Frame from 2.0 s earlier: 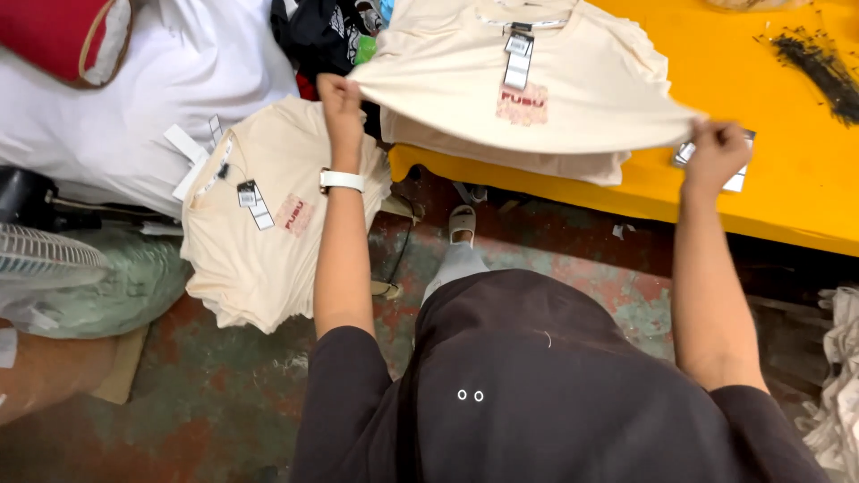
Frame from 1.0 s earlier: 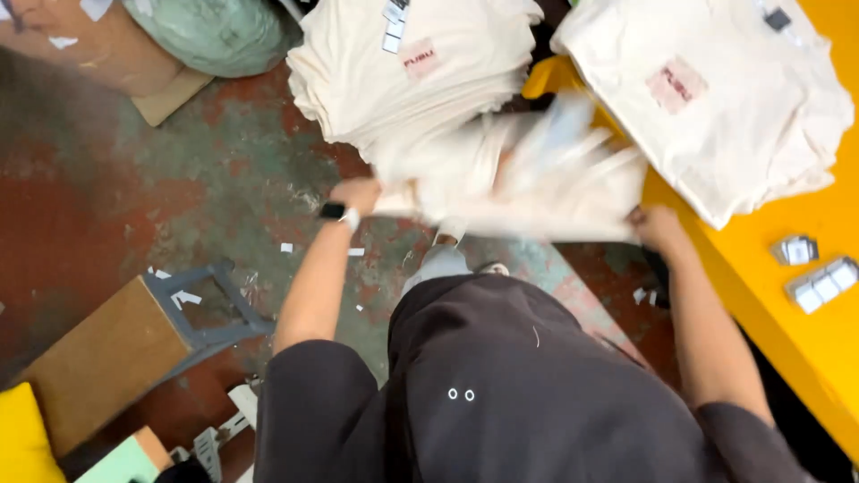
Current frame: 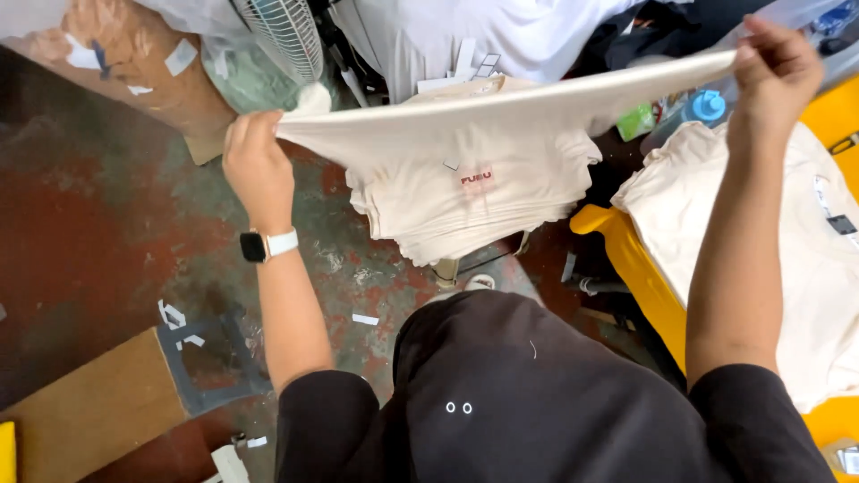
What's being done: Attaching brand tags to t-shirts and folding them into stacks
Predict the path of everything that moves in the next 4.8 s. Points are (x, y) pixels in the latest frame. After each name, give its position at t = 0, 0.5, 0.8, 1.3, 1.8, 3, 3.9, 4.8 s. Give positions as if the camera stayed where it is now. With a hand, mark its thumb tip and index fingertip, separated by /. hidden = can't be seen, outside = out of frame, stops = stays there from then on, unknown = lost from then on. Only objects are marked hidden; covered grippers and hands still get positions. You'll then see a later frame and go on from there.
cream FUBU t-shirt: (490, 121) (480, 147) stops
small black barcode tag: hidden hidden hidden hidden outside (843, 421) outside outside
left hand: (266, 139)/(285, 121) (387, 263)/(386, 259) (497, 224)/(503, 214) (685, 340)/(688, 335) (788, 404)/(785, 399) (821, 412)/(811, 408) outside outside
right hand: (732, 51)/(744, 28) (607, 212)/(610, 194) (634, 308)/(632, 303) (808, 454)/outside (823, 462)/outside outside outside outside

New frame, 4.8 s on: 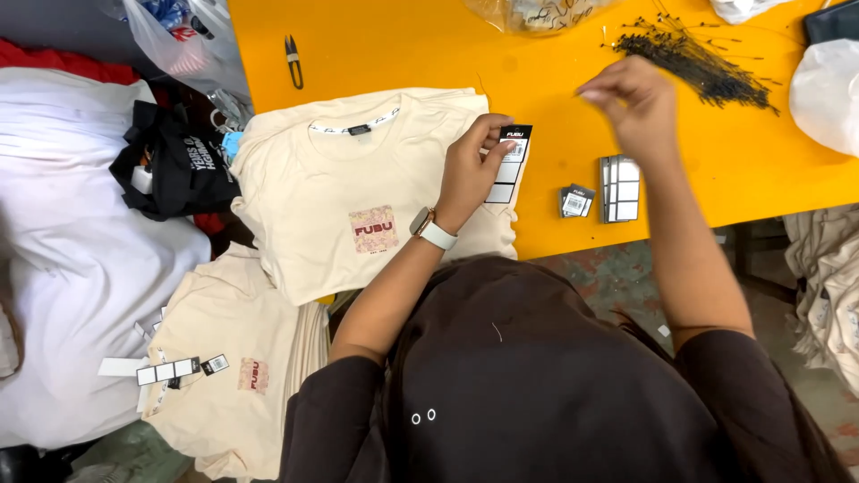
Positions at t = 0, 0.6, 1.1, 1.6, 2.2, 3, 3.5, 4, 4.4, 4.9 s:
small black barcode tag: (513, 144) (436, 193) (371, 223) (382, 215) (392, 208) (372, 204) stops
long white paneled tag: (506, 174) (435, 232) (373, 265) (374, 246) (374, 228) (356, 216) stops
thin black tag string: (577, 94) (448, 185) (379, 216) (376, 208) (409, 166) (400, 167) (387, 175) (393, 171) (391, 172) (401, 168)
left hand: (510, 143)/(511, 123) (441, 192)/(436, 175) (378, 221)/(375, 206) (366, 219)/(374, 216) (397, 204)/(392, 185) (376, 147)/(371, 143) (362, 145)/(358, 143) stops
right hand: (590, 86)/(587, 85) (450, 180)/(450, 185) (384, 212)/(381, 217) (381, 210)/(375, 200) (408, 121)/(412, 121) (402, 135)/(402, 134) (384, 139)/(379, 138) (386, 133)/(383, 134) (387, 134)/(383, 136) (406, 139)/(405, 137)

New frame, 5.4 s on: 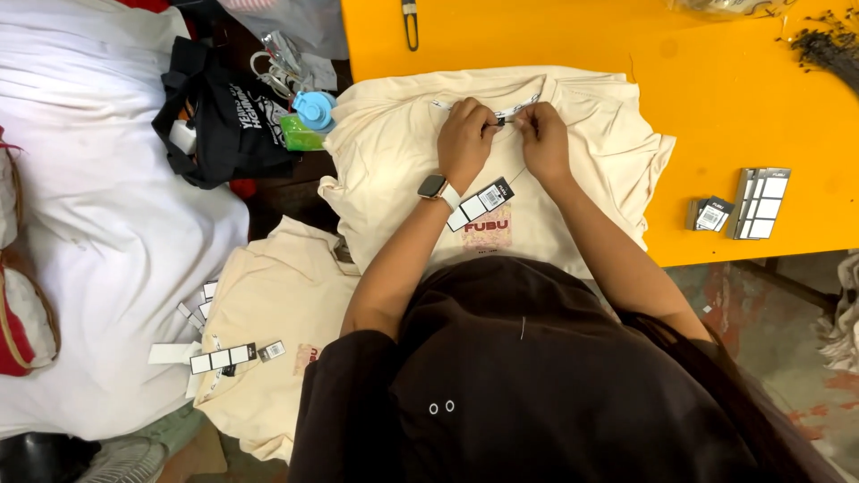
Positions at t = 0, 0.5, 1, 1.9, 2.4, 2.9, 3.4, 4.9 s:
small black barcode tag: (494, 195) (494, 195) (494, 195) (502, 183) (506, 176) (479, 147) (493, 138) (491, 157)
long white paneled tag: (474, 208) (474, 208) (474, 208) (471, 218) (499, 186) (473, 161) (484, 162) (481, 180)
thin black tag string: (519, 156) (518, 157) (513, 150) (507, 136) (509, 129) (487, 130) (494, 125) (492, 138)
left hand: (497, 129)/(490, 126) (499, 130)/(492, 126) (496, 127)/(491, 123) (509, 179)/(508, 185) (507, 166)/(512, 167) (470, 134)/(476, 134) (490, 137)/(485, 128) (485, 136)/(485, 137)
right hand: (518, 118)/(521, 120) (510, 120)/(512, 120) (511, 131)/(512, 103) (480, 107)/(478, 90) (483, 99)/(481, 90) (492, 122)/(492, 125) (495, 119)/(497, 118) (484, 133)/(488, 136)

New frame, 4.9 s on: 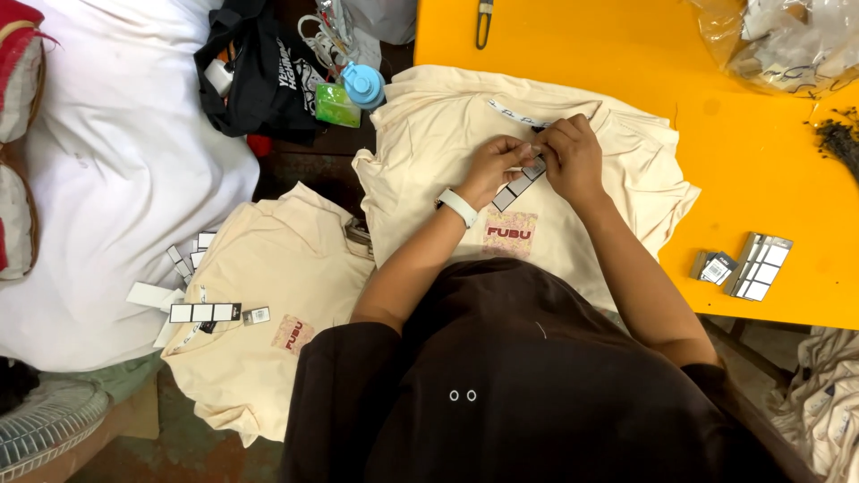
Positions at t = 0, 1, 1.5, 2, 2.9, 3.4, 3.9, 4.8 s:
cream FUBU t-shirt: (521, 185) (526, 179) (521, 202) (527, 295) (425, 432) (412, 440) (402, 358) hidden
left hand: (530, 146)/(527, 147) (341, 245)/(341, 241) (363, 231)/(364, 244) (327, 359)/(318, 364) outside outside (372, 468)/(375, 464) unknown
right hand: (535, 142)/(538, 145) (641, 284)/(645, 287) (676, 262)/(676, 275) (755, 239)/(757, 255) (627, 239)/(632, 251) (549, 258)/(556, 230) (525, 293)/(508, 285) (457, 327)/(448, 319)

